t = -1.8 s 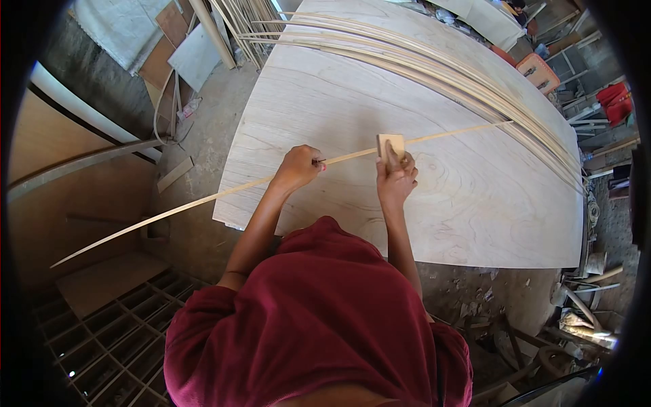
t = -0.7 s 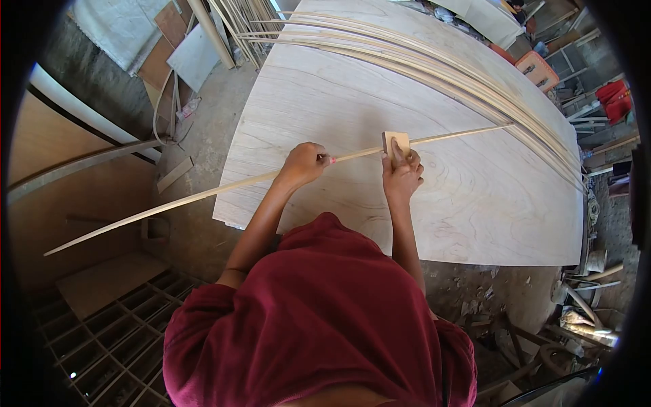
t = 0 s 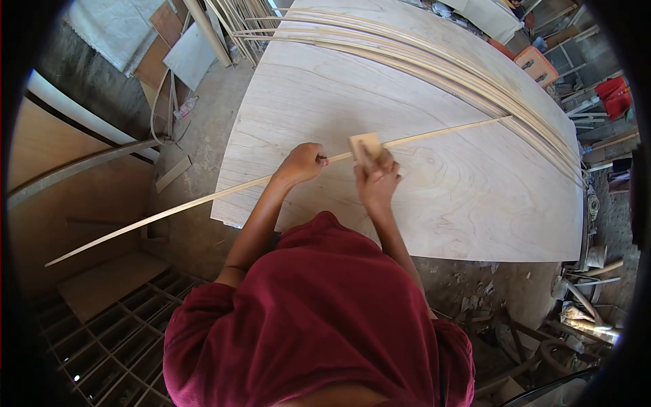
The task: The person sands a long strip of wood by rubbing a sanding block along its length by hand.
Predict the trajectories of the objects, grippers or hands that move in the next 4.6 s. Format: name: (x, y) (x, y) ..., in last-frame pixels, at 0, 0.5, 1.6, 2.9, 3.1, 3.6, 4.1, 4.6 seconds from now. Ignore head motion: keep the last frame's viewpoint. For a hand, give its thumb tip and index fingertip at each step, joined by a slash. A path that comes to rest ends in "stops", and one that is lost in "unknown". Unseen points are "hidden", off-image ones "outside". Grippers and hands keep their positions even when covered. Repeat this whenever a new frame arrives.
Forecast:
wooden sanding block: (366, 148) (371, 147) (361, 150) (364, 147) (390, 147) stops
right hand: (357, 166)/(363, 146) (361, 163)/(369, 145) (351, 169)/(357, 148) (354, 166)/(361, 145) (378, 162)/(388, 144) stops

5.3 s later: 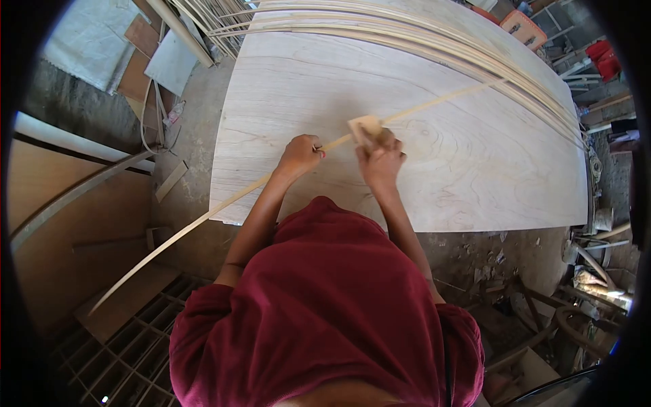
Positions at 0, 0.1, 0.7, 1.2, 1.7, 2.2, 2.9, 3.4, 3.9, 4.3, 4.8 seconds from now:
long thin wood strip: (264, 179) (265, 182) (264, 179) (268, 175) (271, 175) (275, 171) (261, 186) (263, 186) (272, 179) (280, 180) (279, 181)
wooden sanding block: (366, 130) (345, 137) (349, 135) (342, 139) (346, 138) (349, 139) (385, 128) (384, 130) (386, 129) (358, 141) (357, 142)
left hand: (322, 152)/(318, 150) (324, 154)/(321, 153) (320, 153)/(319, 153) (319, 150)/(319, 148) (329, 150)/(325, 143) (321, 150)/(322, 151) (316, 155)/(325, 154) (326, 160)/(329, 154) (326, 156)/(329, 157) (330, 156)/(332, 156) (327, 154)/(327, 154)
right hand: (359, 149)/(363, 129) (342, 158)/(344, 136) (344, 158)/(346, 136) (337, 161)/(337, 141) (340, 161)/(341, 139) (342, 161)/(345, 139) (374, 142)/(382, 125) (371, 147)/(379, 128) (375, 148)/(383, 129) (353, 163)/(355, 140) (350, 165)/(351, 142)

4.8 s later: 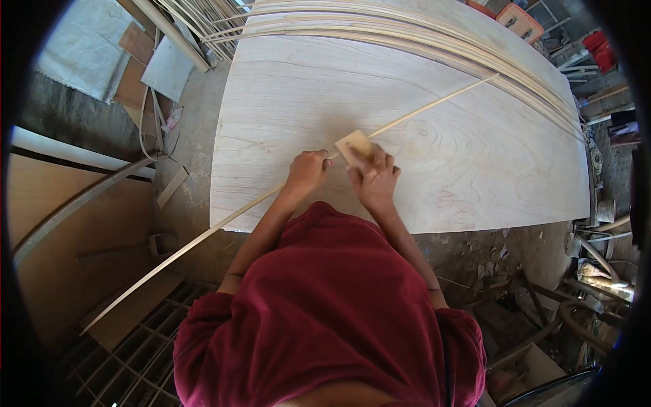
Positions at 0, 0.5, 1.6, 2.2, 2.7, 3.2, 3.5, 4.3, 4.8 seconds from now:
long thin wood strip: (278, 188) (278, 186) (278, 196) (278, 198) (286, 192) (279, 203) (280, 201) (277, 203) (273, 206)
wooden sanding block: (354, 148) (355, 149) (362, 151) (374, 145) (363, 148) (358, 153) (401, 134) (362, 149) (356, 153)
left hand: (325, 160)/(324, 160) (326, 161)/(325, 161) (337, 166)/(333, 164) (335, 172)/(334, 166) (333, 167)/(333, 167) (330, 166)/(333, 162) (334, 167)/(336, 162) (330, 169)/(333, 169) (340, 166)/(338, 163)
right hand: (348, 170)/(348, 148) (350, 171)/(351, 150) (359, 171)/(360, 152) (367, 164)/(369, 144) (362, 169)/(360, 149) (355, 171)/(355, 150) (391, 149)/(396, 132) (358, 170)/(359, 150) (353, 173)/(353, 152)

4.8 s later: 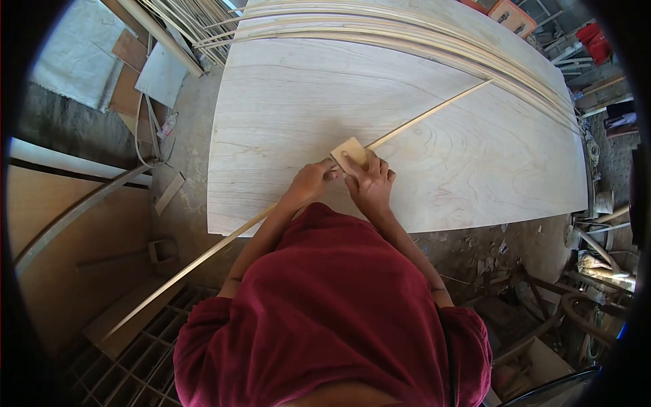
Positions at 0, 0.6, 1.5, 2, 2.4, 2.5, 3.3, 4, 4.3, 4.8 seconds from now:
long thin wood strip: (270, 211) (270, 210) (277, 203) (279, 201) (279, 201) (281, 201) (346, 159) (351, 146) (370, 116) (374, 119)
wooden sanding block: (350, 156) (354, 156) (378, 145) (386, 141) (392, 137) (387, 137) (370, 143) (399, 111) (354, 141) (353, 141)
left hand: (335, 168)/(333, 166) (332, 177)/(333, 175) (333, 174)/(337, 165) (330, 173)/(334, 172) (329, 173)/(333, 173) (332, 173)/(337, 172) (334, 168)/(339, 164) (340, 159)/(340, 152) (335, 154)/(331, 147) (338, 159)/(334, 155)
right hand: (348, 175)/(347, 155) (351, 178)/(349, 158) (372, 163)/(375, 143) (379, 157)/(384, 138) (380, 153)/(385, 134) (376, 157)/(381, 137) (367, 167)/(363, 144) (384, 141)/(383, 116) (355, 168)/(347, 148) (363, 161)/(354, 142)

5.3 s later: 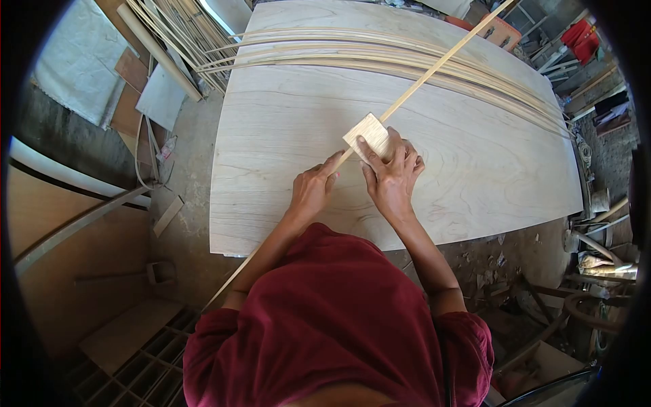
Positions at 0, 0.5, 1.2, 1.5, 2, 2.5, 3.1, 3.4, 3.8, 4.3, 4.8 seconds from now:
long thin wood strip: (346, 155) (366, 134) (342, 157) (336, 163) (339, 158) (344, 151) (371, 123) (347, 143) (347, 143) (349, 143) (351, 138)
wooden sanding block: (368, 137) (348, 156) (375, 120) (356, 146) (361, 132) (381, 123) (355, 147) (402, 104) (394, 107) (394, 107) (389, 111)
left hand: (337, 175)/(339, 149) (331, 176)/(330, 161) (331, 172)/(323, 151) (330, 173)/(331, 163) (339, 173)/(332, 148) (337, 166)/(334, 156) (334, 166)/(332, 155) (330, 164)/(336, 148) (330, 164)/(335, 154) (333, 164)/(337, 145) (336, 158)/(344, 148)
right hand: (366, 166)/(359, 143) (358, 177)/(347, 157) (375, 151)/(365, 130) (359, 172)/(351, 152) (364, 156)/(361, 136) (374, 149)/(373, 128) (357, 165)/(352, 148) (389, 130)/(392, 108) (382, 137)/(376, 118) (386, 137)/(387, 114) (384, 138)/(381, 118)

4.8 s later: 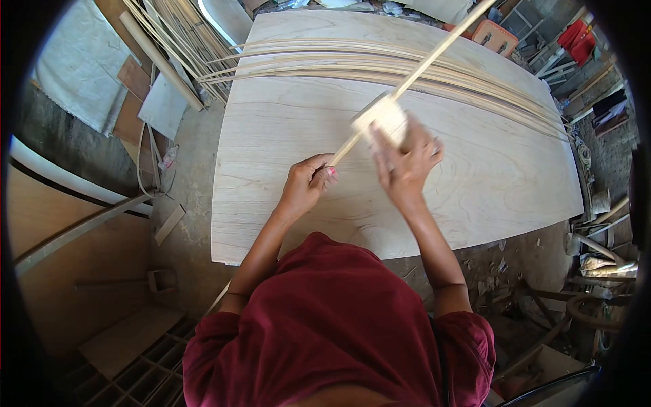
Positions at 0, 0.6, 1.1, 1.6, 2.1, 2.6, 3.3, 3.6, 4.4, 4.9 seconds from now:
long thin wood strip: (345, 149) (353, 142) (367, 126) (379, 120) (395, 105) (405, 108) (439, 89) (426, 105) (433, 108) (432, 107)
wooden sanding block: (379, 121) (402, 97) (406, 87) (429, 95) (449, 106) (446, 90) (506, 52) (467, 84) (498, 60) (497, 62)
left hand: (330, 168)/(338, 158) (328, 170)/(338, 161) (326, 170)/(334, 167) (325, 181)/(331, 179) (352, 157)/(351, 109) (402, 120)/(410, 111) (414, 123)/(423, 121) (413, 117)/(420, 121) (422, 115)/(424, 123) (419, 116)/(421, 123)
right hand: (375, 148)/(372, 128) (389, 134)/(386, 110) (394, 120)/(397, 92) (413, 132)/(433, 74) (449, 133)/(448, 63) (442, 126)/(444, 88) (492, 72)/(507, 48) (463, 116)/(466, 88) (485, 84)/(500, 58) (485, 88)/(500, 61)

